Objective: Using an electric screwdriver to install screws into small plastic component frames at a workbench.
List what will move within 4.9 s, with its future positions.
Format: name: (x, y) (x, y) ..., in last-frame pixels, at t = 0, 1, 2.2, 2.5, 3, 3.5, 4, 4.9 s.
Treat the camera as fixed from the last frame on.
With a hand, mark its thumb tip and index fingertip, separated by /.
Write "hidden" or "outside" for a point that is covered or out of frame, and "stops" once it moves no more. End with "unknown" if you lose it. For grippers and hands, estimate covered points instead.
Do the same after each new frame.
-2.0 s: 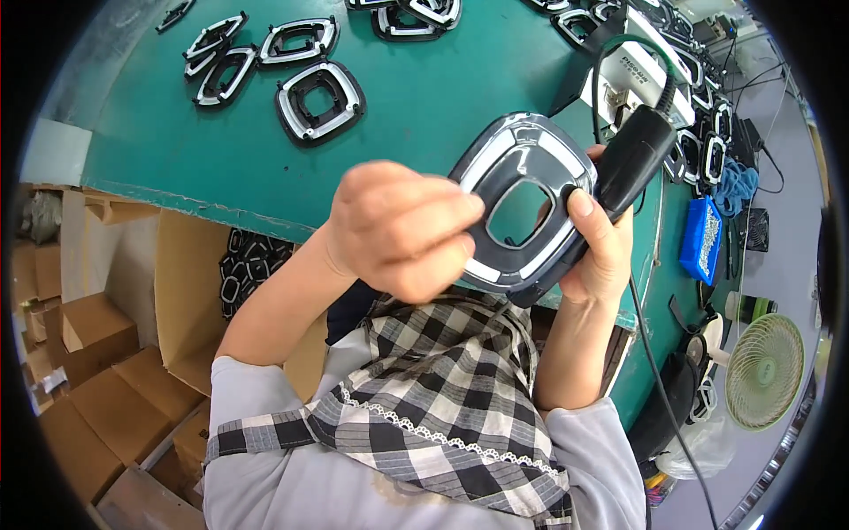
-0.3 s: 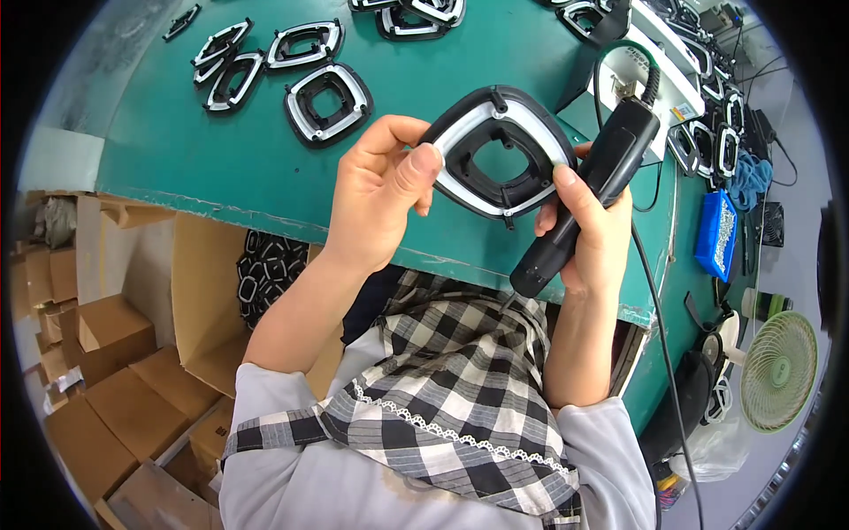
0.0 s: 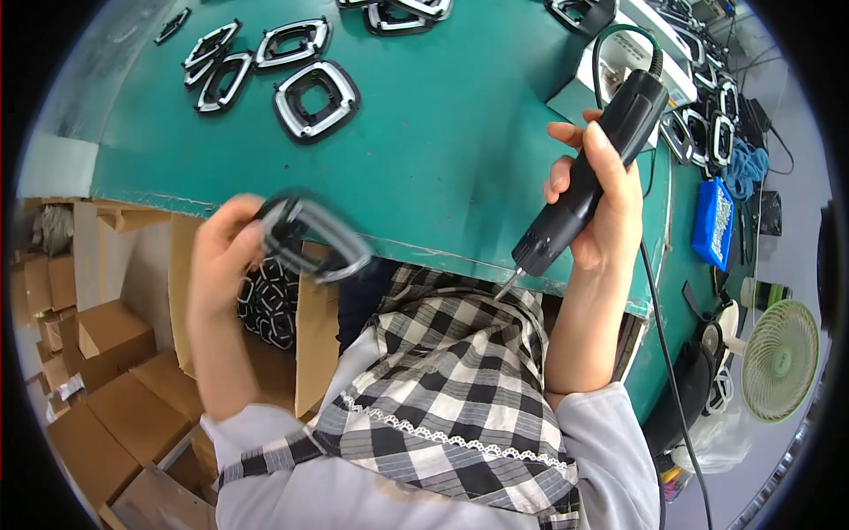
black electric screwdriver: (593, 175) (607, 161) (742, 101) (709, 158) (689, 175) (749, 160) (734, 123) (693, 123)
black and silver plastic frame: (316, 101) (316, 101) (507, 176) (506, 176) (505, 175) (508, 182) stops
left hand: (261, 229)/(267, 216) (440, 238)/(441, 166) (474, 211)/(483, 147) unknown
right hand: (589, 126)/(582, 115) (588, 122)/(609, 91) (750, 66)/(743, 66) (746, 137)/(714, 100) (654, 166)/(670, 119) (802, 164)/(768, 111) (775, 107)/(739, 71) (707, 93)/(690, 70)

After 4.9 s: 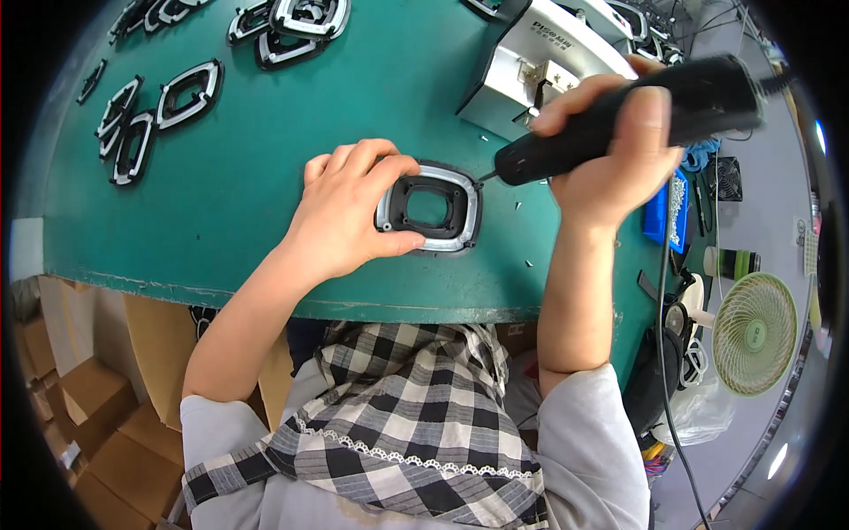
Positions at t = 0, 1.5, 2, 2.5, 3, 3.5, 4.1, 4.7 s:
black electric screwdriver: (626, 122) (523, 56) (681, 78) (540, 119) (475, 123) (609, 136) (609, 184) (705, 112)
black and silver plastic frame: (430, 207) (431, 213) (426, 209) (427, 211) (429, 234) (216, 352) hidden hidden
black and silver plastic frame: (310, 13) (310, 13) (310, 13) (310, 13) (310, 13) (310, 13) (296, 22) (423, 201)
left hand: (404, 239)/(407, 171) (411, 236)/(402, 159) (396, 240)/(398, 160) (412, 233)/(403, 154) (415, 230)/(400, 157) (215, 371)/(197, 305) (295, 23)/(285, 20) (404, 204)/(409, 159)
right hand: (643, 86)/(623, 59) (477, 23)/(457, 17) (707, 35)/(694, 32) (574, 100)/(503, 25) (381, 203)/(410, 75) (712, 116)/(641, 60) (682, 178)/(627, 118) (757, 88)/(737, 59)

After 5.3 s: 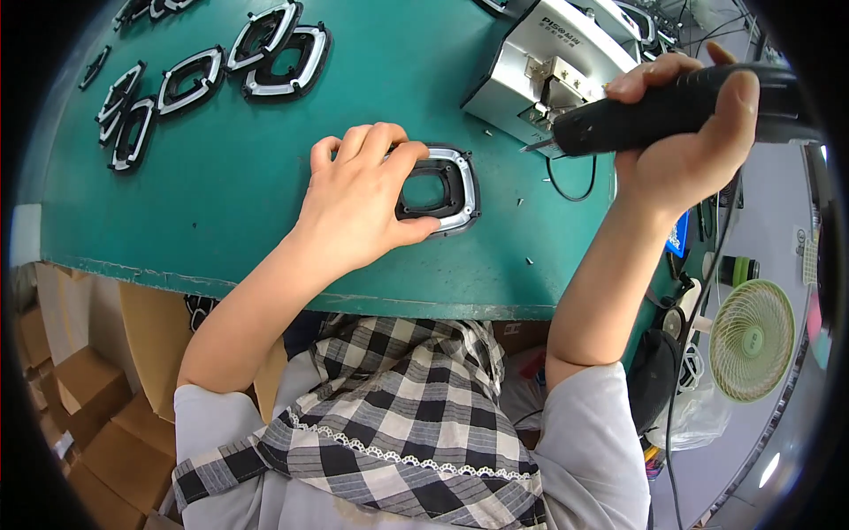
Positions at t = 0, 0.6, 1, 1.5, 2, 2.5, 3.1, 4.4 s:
black electric screwdriver: (677, 109) (619, 149) (621, 160) (617, 160) (679, 82) (627, 104) (595, 88) (635, 106)
left hand: (417, 221)/(417, 156) (418, 220)/(416, 153) (418, 219)/(416, 151) (412, 218)/(418, 151) (407, 224)/(415, 157) (410, 224)/(419, 156) (408, 222)/(416, 155) (396, 223)/(410, 156)
right hand: (745, 90)/(695, 43) (624, 121)/(603, 84) (646, 140)/(614, 91) (602, 174)/(586, 90) (714, 38)/(701, 37) (655, 70)/(626, 35) (594, 56)/(577, 35) (667, 79)/(629, 53)

